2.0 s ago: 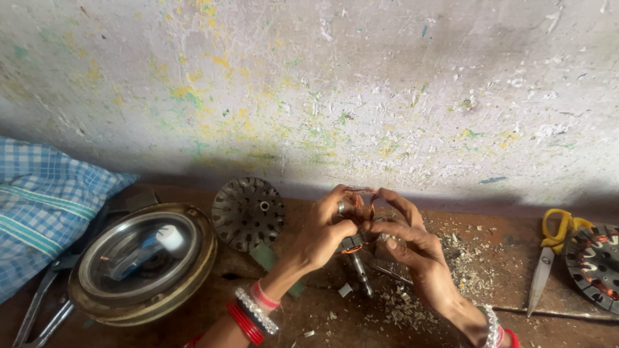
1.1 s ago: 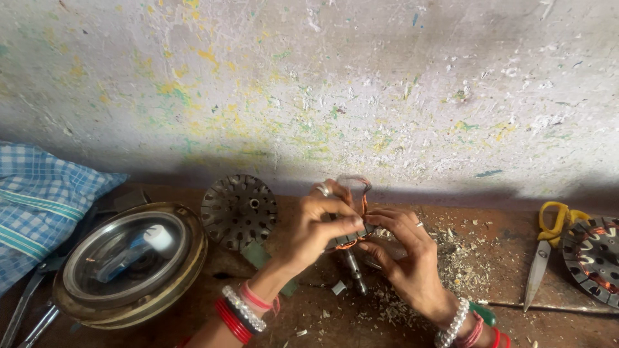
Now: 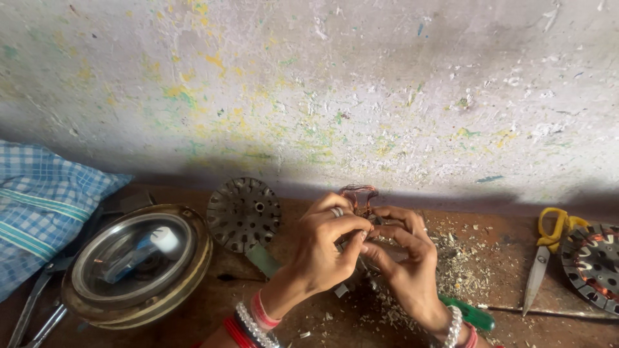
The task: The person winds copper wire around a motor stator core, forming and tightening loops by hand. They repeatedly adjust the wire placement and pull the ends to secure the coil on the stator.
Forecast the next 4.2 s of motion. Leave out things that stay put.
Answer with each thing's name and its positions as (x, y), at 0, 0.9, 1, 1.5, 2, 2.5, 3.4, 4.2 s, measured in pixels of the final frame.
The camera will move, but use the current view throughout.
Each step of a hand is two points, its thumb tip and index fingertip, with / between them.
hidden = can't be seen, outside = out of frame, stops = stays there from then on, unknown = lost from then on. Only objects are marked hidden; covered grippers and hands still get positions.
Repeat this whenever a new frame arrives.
copper wire coil: (361, 198) (380, 190) (377, 191) (377, 190) (368, 186) (360, 190) stops
left hand: (363, 232)/(367, 228) (368, 245)/(367, 220) (367, 245)/(364, 221) (366, 246)/(361, 220) (362, 248)/(359, 225) (361, 219)/(354, 223) (353, 223)/(351, 228) (357, 211)/(359, 211)
right hand: (362, 249)/(367, 234) (394, 229)/(388, 233) (391, 226)/(386, 236) (377, 229)/(383, 223) (396, 187)/(383, 190) (374, 234)/(369, 219) (385, 227)/(373, 219) (371, 231)/(364, 219)

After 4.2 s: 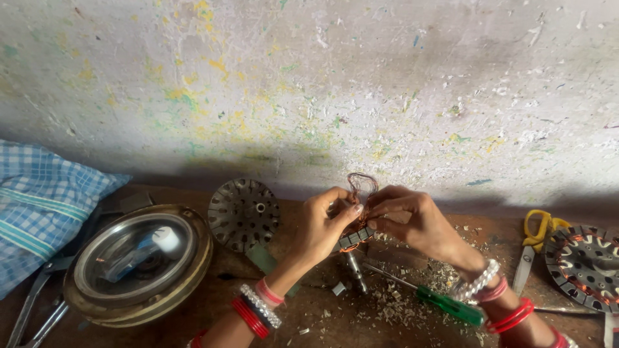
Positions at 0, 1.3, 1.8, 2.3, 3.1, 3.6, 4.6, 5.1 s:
left hand: (358, 210)/(359, 210) (358, 213)/(355, 218) (360, 212)/(359, 215) (348, 206)/(346, 214) (351, 209)/(353, 217) (349, 198)/(353, 203) (359, 220)/(351, 217) (367, 242)/(363, 227)
right hand: (372, 229)/(364, 217) (382, 219)/(370, 217) (373, 240)/(371, 238) (401, 223)/(394, 212) (378, 245)/(374, 228) (368, 250)/(379, 225) (391, 228)/(385, 233) (381, 214)/(379, 207)

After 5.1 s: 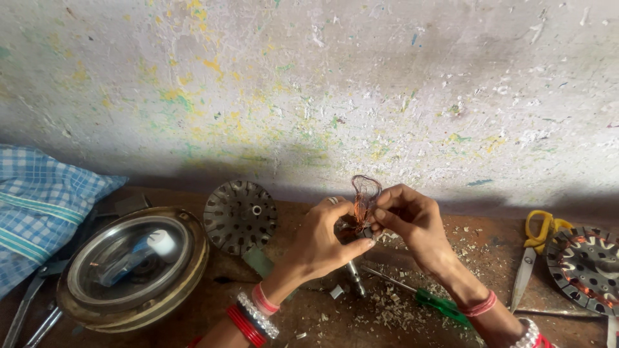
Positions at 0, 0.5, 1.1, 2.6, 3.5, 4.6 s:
motor stator core with shaft: (352, 233) (348, 241) (346, 244) (334, 248) (337, 243) (342, 248)
copper wire coil: (366, 193) (359, 195) (350, 196) (351, 200) (366, 200) (338, 196)
left hand: (365, 245)/(361, 229) (339, 203)/(347, 215) (352, 217)/(353, 222) (350, 210)/(356, 206) (348, 206)/(341, 213) (356, 217)/(352, 217)
right hand: (380, 216)/(377, 209) (381, 230)/(375, 216) (372, 237)/(367, 224) (355, 234)/(355, 231) (367, 227)/(359, 223) (362, 231)/(356, 216)

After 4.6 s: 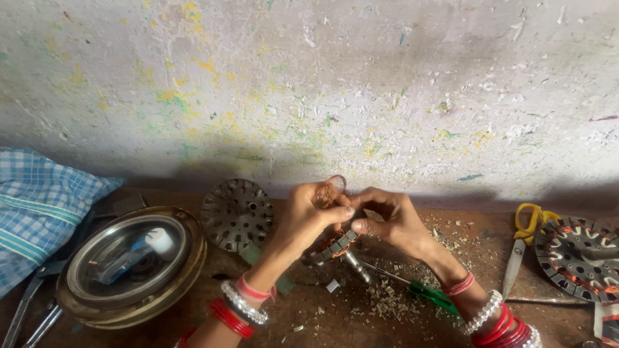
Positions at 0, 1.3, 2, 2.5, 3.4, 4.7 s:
copper wire coil: (331, 192) (339, 197) (354, 201) (353, 196) (358, 199) (353, 199)
left hand: (349, 212)/(345, 212) (347, 214)/(348, 165) (350, 205)/(353, 212) (350, 202)/(355, 199) (347, 198)/(357, 208) (346, 203)/(347, 205)
right hand: (355, 225)/(348, 211) (373, 199)/(369, 213) (409, 181)/(396, 191) (360, 225)/(360, 225) (383, 231)/(376, 231) (397, 250)/(393, 262)

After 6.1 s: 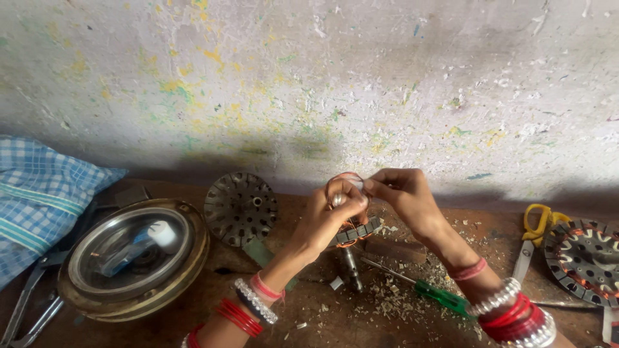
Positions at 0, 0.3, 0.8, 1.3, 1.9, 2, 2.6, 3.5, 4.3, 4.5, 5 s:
copper wire coil: (347, 189) (348, 190) (351, 192) (355, 190) (355, 191) (352, 190) (352, 190) (369, 200) (386, 193) (386, 195) (392, 189)
left hand: (363, 202)/(360, 205) (363, 220)/(358, 197) (358, 215)/(355, 197) (357, 222)/(364, 200) (371, 219)/(371, 223) (363, 208)/(365, 213) (346, 185)/(352, 189) (370, 233)/(369, 228) (375, 242)/(367, 225) (372, 241)/(371, 223) (374, 248)/(363, 227)
right hand: (367, 187)/(362, 192) (365, 181)/(361, 181) (380, 222)/(374, 216) (386, 228)/(382, 235) (401, 208)/(394, 202) (401, 207)/(395, 200) (370, 239)/(367, 222) (362, 235)/(360, 227) (381, 222)/(379, 226) (391, 221)/(388, 233) (407, 206)/(399, 219)

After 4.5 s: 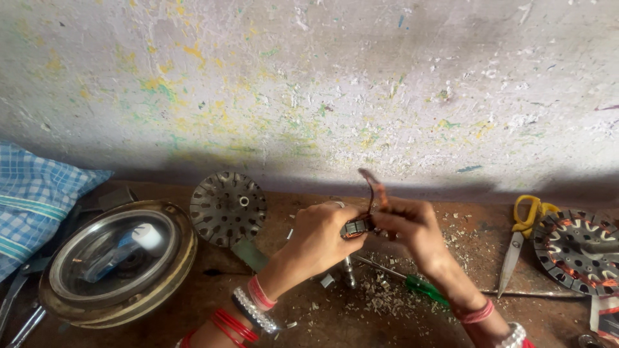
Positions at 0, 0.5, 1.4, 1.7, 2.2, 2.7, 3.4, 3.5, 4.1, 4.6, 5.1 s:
motor stator core with shaft: (353, 227) (351, 225) (348, 225) (343, 231) (338, 233) (328, 240) (328, 240) (326, 239) (347, 228) (347, 228) (340, 233)
copper wire coil: (375, 191) (381, 185) (396, 201) (397, 201) (385, 196) (356, 190) (371, 182) (372, 179) (391, 176) (389, 175) (385, 178)
left hand: (362, 238)/(360, 220) (364, 246)/(352, 225) (352, 245)/(344, 223) (360, 219)/(360, 203) (363, 206)/(365, 206) (358, 158)/(363, 163) (375, 159)/(389, 117) (375, 153)/(388, 110) (359, 215)/(360, 222) (355, 232)/(356, 234) (342, 212)/(346, 215)
right hand: (381, 218)/(379, 230) (396, 202)/(389, 215) (447, 194)/(433, 196) (438, 190)/(429, 201) (398, 220)/(389, 211) (347, 247)/(352, 219) (348, 235)/(357, 210) (357, 219)/(359, 209) (380, 201)/(375, 210) (383, 204)/(379, 211) (380, 205)/(371, 220)

